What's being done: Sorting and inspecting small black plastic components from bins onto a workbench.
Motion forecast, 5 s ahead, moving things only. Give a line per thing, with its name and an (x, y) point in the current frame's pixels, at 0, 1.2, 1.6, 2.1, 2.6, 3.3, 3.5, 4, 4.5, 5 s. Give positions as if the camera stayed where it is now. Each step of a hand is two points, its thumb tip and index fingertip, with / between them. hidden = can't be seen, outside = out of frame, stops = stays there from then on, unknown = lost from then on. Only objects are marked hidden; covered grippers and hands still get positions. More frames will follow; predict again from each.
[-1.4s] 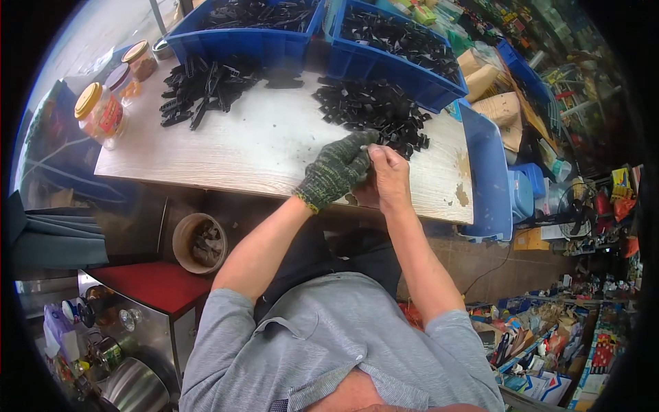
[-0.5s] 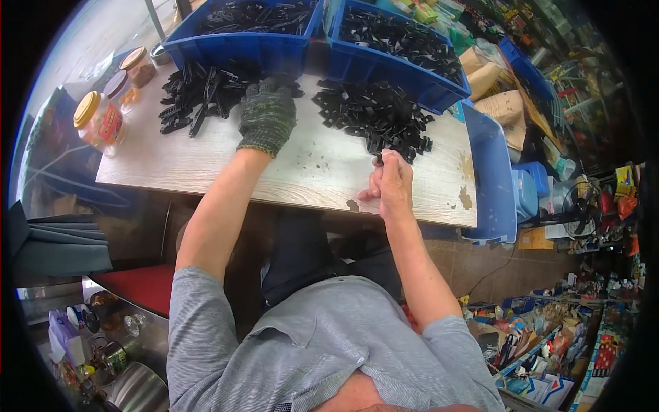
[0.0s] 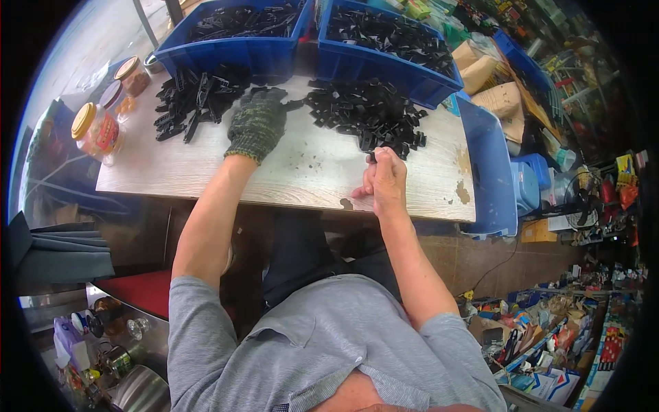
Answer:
long black plastic lever: (291, 105) (373, 163) (378, 166) hidden hidden hidden hidden hidden hidden hidden
long black plastic lever: (268, 89) (268, 89) (268, 89) (268, 89) (268, 89) (268, 89) (268, 89) (304, 109) (343, 134) (383, 163)
small black plastic clip: hidden hidden hidden hidden (405, 149) (386, 158) (390, 159) (396, 158) (395, 155) (389, 158)
left hand: (280, 106)/(280, 95) (365, 163)/(367, 146) (366, 163)/(366, 150) (370, 169)/(368, 153) (381, 171)/(378, 154) (382, 168)/(379, 153) (307, 99)/(289, 87) (272, 105)/(265, 93) (337, 150)/(336, 139) (365, 169)/(369, 155)
right hand: (380, 147)/(371, 164) (386, 153)/(381, 171) (392, 155)/(384, 166) (452, 149)/(445, 157) (408, 149)/(408, 155) (391, 150)/(386, 166) (394, 147)/(387, 163) (404, 148)/(392, 162) (402, 147)/(391, 160) (398, 151)/(387, 158)

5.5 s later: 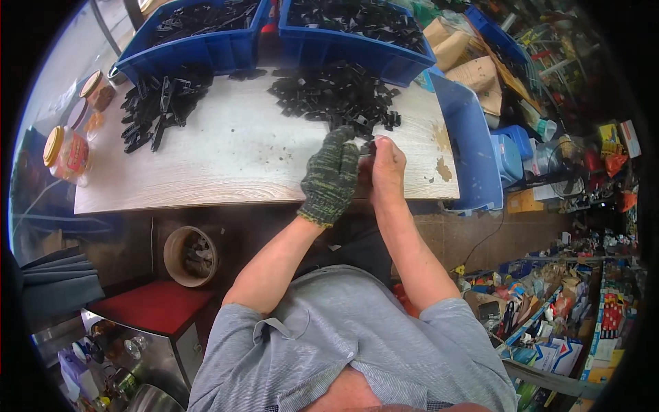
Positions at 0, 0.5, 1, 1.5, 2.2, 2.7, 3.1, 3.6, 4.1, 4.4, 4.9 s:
long black plastic lever: (247, 74) (247, 74) (247, 74) (254, 89) (265, 112) (259, 118) (259, 118) (266, 112) (355, 152) (362, 148) (381, 141)
small black plastic clip: hidden hidden hidden (392, 117) (399, 119) (363, 142) (353, 140) (358, 146) (371, 143) (370, 144) (390, 140)
left hand: (350, 147)/(344, 131) (354, 146)/(348, 129) (347, 142)/(348, 127) (250, 79)/(249, 69) (254, 114)/(254, 98) (349, 139)/(354, 127) (342, 128)/(343, 128) (267, 112)/(255, 97) (342, 152)/(341, 143) (347, 148)/(346, 138) (370, 154)/(367, 138)
right hand: (383, 135)/(370, 143) (375, 135)/(373, 152) (384, 136)/(380, 152) (450, 126)/(445, 133) (404, 119)/(404, 123) (366, 140)/(365, 149) (359, 137)/(354, 146) (364, 139)/(359, 153) (381, 134)/(369, 149) (382, 137)/(371, 151) (382, 140)/(380, 158)

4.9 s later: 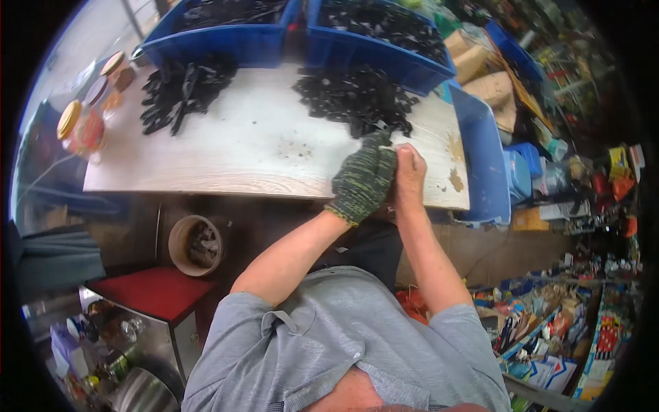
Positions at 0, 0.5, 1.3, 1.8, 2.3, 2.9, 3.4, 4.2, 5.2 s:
long black plastic lever: (398, 147) (414, 142) hidden hidden hidden hidden hidden hidden hidden
small black plastic clip: (406, 147) (422, 145) hidden hidden hidden hidden hidden hidden hidden
long black plastic lever: hidden hidden (258, 108) (268, 115) (288, 123) (288, 123) (310, 133) (345, 151) (377, 158)
small black plastic clip: hidden hidden (406, 130) (403, 126) (409, 136) (367, 146) (373, 151) (390, 152) (381, 155)
left hand: (387, 159)/(385, 143) (207, 102)/(200, 95) (248, 123)/(251, 110) (272, 125)/(265, 110) (332, 147)/(322, 125) (367, 164)/(361, 149) (292, 131)/(294, 111) (333, 160)/(333, 148) (369, 159)/(364, 140)
right hand: (399, 146)/(396, 163) (431, 139)/(420, 152) (410, 127)/(415, 134) (404, 124)/(410, 130) (413, 130)/(409, 137) (371, 143)/(369, 149) (379, 141)/(373, 155) (397, 145)/(385, 154) (392, 146)/(383, 158)

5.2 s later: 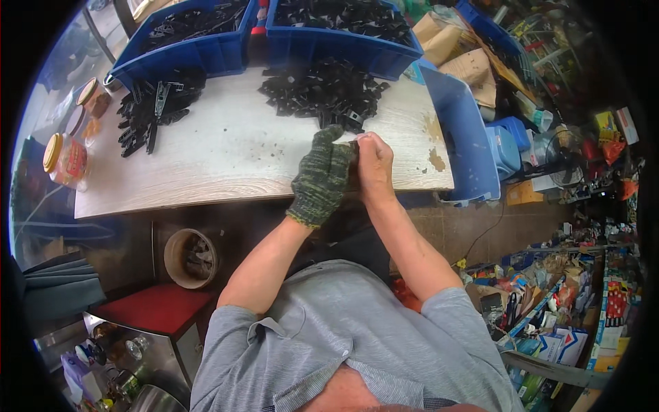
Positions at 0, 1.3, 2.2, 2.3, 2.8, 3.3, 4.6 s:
small black plastic clip: hidden (357, 119) (338, 137) (340, 137) stops
long black plastic lever: hidden hidden hidden hidden (187, 115) (213, 105) (213, 105)
long black plastic lever: hidden hidden hidden hidden hidden (187, 127) (248, 151)
left hand: (343, 150)/(336, 132) (331, 143)/(323, 128) (294, 124)/(287, 116) (197, 124)/(183, 116) (164, 136)/(155, 132) (177, 131)/(172, 134) (237, 157)/(234, 144)
right hand: (365, 133)/(357, 147) (359, 115)/(367, 120) (344, 126)/(337, 134) (345, 126)/(335, 138) (348, 125)/(343, 141) (347, 123)/(340, 139) (352, 128)/(341, 137)

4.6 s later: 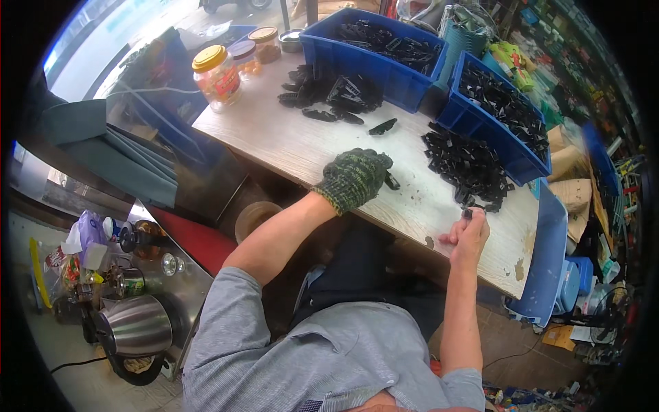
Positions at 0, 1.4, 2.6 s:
long black plastic lever: (390, 180) (463, 216) hidden
left hand: (379, 180)/(381, 167) (450, 214)/(453, 200) (458, 222)/(454, 210)

